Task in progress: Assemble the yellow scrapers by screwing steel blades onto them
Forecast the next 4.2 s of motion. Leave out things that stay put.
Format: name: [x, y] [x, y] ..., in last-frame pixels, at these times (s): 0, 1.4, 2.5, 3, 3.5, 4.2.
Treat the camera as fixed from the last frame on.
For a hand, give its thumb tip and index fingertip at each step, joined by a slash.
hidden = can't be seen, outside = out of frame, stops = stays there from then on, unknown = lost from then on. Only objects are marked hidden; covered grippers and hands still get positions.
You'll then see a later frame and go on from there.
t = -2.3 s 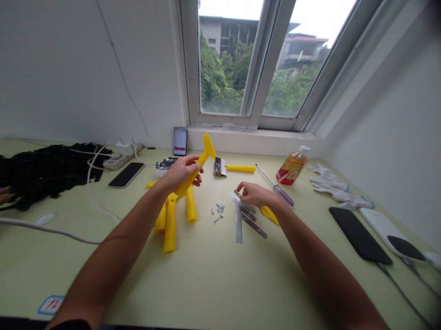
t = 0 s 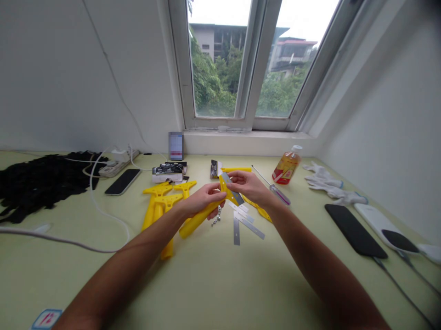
steel blade: [233, 189] [218, 182] [222, 186] [222, 187] stops
yellow clamp plate: hidden [262, 206] [259, 192] [257, 191] [252, 189] [230, 177]
left hand: [229, 193]/[230, 193] [220, 184]/[220, 193] [222, 185]/[220, 194] [224, 187]/[222, 197] [225, 187]/[222, 197] [228, 192]/[224, 199]
right hand: [225, 186]/[224, 179] [254, 197]/[252, 192] [260, 176]/[254, 179] [257, 174]/[259, 178] [257, 188]/[253, 185] [236, 184]/[238, 188]

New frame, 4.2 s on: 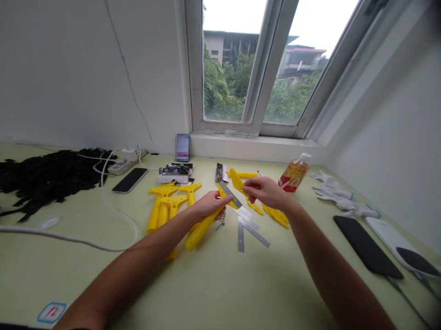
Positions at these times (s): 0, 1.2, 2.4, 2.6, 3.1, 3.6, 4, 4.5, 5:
yellow scraper handle: [207, 221] [207, 220] [197, 199] [197, 202] [196, 203] [200, 208] [207, 215] [208, 216] [211, 212]
steel blade: [231, 194] [233, 195] [216, 172] [218, 174] [218, 175] [224, 183] [228, 189] [234, 197] [240, 206]
yellow clamp plate: [237, 182] [231, 196] [212, 176] [214, 178] [214, 179] [220, 186] [229, 199] [231, 200] [234, 201]
left hand: [235, 197]/[230, 204] [236, 196]/[230, 205] [218, 178]/[213, 184] [219, 179]/[214, 186] [222, 180]/[216, 187] [226, 189]/[219, 197] [238, 203]/[228, 210] stops
right hand: [243, 190]/[244, 193] [232, 194]/[230, 192] [225, 214]/[220, 216] [222, 214]/[217, 216] [221, 215]/[219, 218] [237, 190]/[236, 192] [230, 195]/[230, 198] [229, 194]/[231, 184] [230, 193]/[231, 180]

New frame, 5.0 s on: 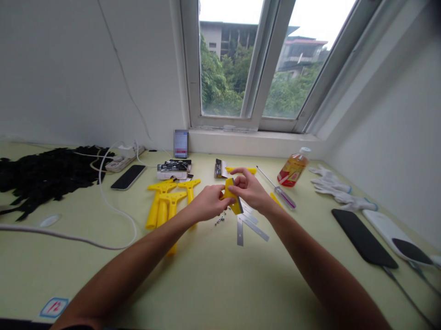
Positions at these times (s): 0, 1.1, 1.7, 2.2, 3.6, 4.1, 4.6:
yellow scraper handle: [209, 207] [212, 203] [208, 191] [201, 194] [211, 206] [208, 201] [208, 203]
steel blade: [238, 201] [242, 196] [233, 180] [213, 159] [220, 170] [214, 164] [215, 165]
yellow clamp plate: [233, 196] [236, 193] [228, 181] [212, 166] [220, 176] [214, 170] [214, 171]
purple-handled screwdriver: [278, 191] [278, 191] [278, 191] [278, 191] [278, 191] [284, 191] [303, 156]
left hand: [235, 200]/[228, 203] [233, 198]/[235, 181] [220, 187]/[226, 174] [220, 173]/[219, 177] [229, 182]/[226, 188] [222, 175]/[221, 181] [225, 177]/[222, 183]
right hand: [228, 188]/[230, 176] [234, 184]/[235, 171] [236, 177]/[235, 172] [231, 208]/[228, 212] [240, 169]/[239, 171] [287, 196]/[288, 196] [329, 148]/[343, 143]

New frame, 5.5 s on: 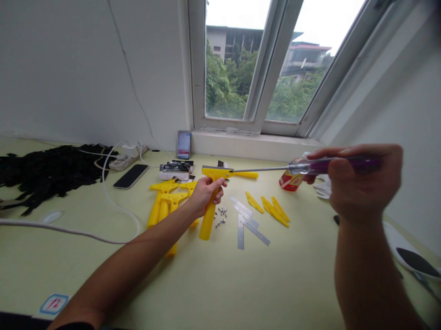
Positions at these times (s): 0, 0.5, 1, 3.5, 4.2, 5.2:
yellow scraper handle: [210, 206] [210, 207] [209, 206] [192, 188] [193, 188] [197, 190]
steel blade: [218, 168] [218, 168] [219, 169] hidden hidden [201, 152]
yellow clamp plate: [217, 173] [217, 174] [217, 175] [199, 161] stops
purple-handled screwdriver: [302, 167] [299, 170] [293, 177] [259, 164] [260, 164] [261, 179]
left hand: [226, 179]/[225, 185] [227, 179]/[224, 185] [226, 180]/[224, 186] [205, 165]/[203, 170] [205, 166]/[203, 172] [211, 162]/[208, 169]
right hand: [327, 162]/[346, 154] [323, 166]/[343, 155] [298, 182]/[323, 156] [278, 163]/[282, 149] [274, 167]/[276, 151] [269, 179]/[267, 177]

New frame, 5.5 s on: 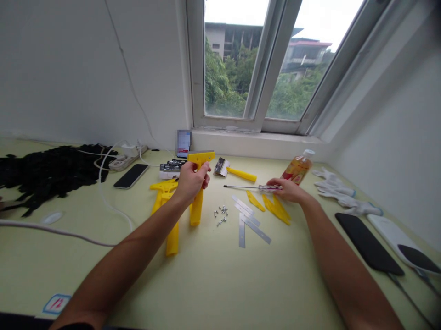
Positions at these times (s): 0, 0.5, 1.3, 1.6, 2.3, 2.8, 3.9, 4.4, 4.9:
yellow scraper handle: [198, 190] [199, 191] [202, 193] [202, 195] [213, 191] [216, 190] [216, 189] [216, 186] [210, 178]
steel blade: [201, 152] [204, 154] [209, 156] [210, 158] [236, 175] [237, 168] [233, 171] [234, 173] [225, 165]
yellow clamp plate: [201, 158] [204, 159] [208, 163] [210, 165] [232, 178] [232, 176] [231, 178] [229, 175] [222, 167]
left hand: [213, 163]/[209, 169] [215, 163]/[211, 170] [218, 165]/[213, 173] [219, 167]/[214, 175] [230, 188]/[236, 174] [225, 186]/[230, 178] [222, 187]/[232, 181] [222, 185]/[230, 183] [215, 176]/[223, 171]
right hand: [274, 192]/[268, 187] [230, 205]/[224, 205] [227, 206]/[223, 207] [226, 208]/[225, 208] [250, 176]/[250, 175] [239, 185]/[237, 188] [236, 180]/[238, 172] unknown

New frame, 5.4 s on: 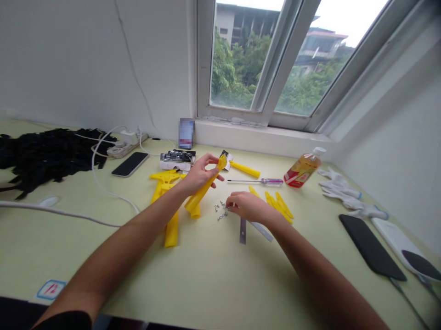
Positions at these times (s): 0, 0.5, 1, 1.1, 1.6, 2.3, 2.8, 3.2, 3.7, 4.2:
yellow scraper handle: [204, 188] [209, 189] [216, 199] [217, 200] [218, 202] [218, 203] [213, 198] [211, 193] stops
steel blade: [231, 159] [231, 160] [241, 166] [242, 167] [242, 169] [241, 172] [236, 168] hidden hidden hidden
yellow clamp plate: [222, 162] [228, 164] [238, 171] [238, 171] [240, 172] [239, 175] [233, 171] [226, 166] stops
purple-handled screwdriver: [263, 182] [263, 182] [263, 182] [263, 182] [263, 182] [263, 182] [264, 181] [292, 169] [289, 174] [289, 174]
left hand: [225, 168]/[219, 164] [227, 171]/[222, 167] [238, 181]/[234, 176] [239, 184]/[235, 177] [241, 189]/[233, 179] [239, 188]/[232, 180] [232, 180]/[224, 172] [229, 174]/[220, 168] stops
right hand: [232, 208]/[227, 211] [238, 197]/[236, 198] [245, 180]/[244, 179] [243, 179]/[242, 179] [241, 179]/[241, 178] [241, 178]/[244, 173] [270, 184]/[267, 181] [306, 172]/[297, 170] [300, 176]/[289, 174] [301, 177]/[289, 174]

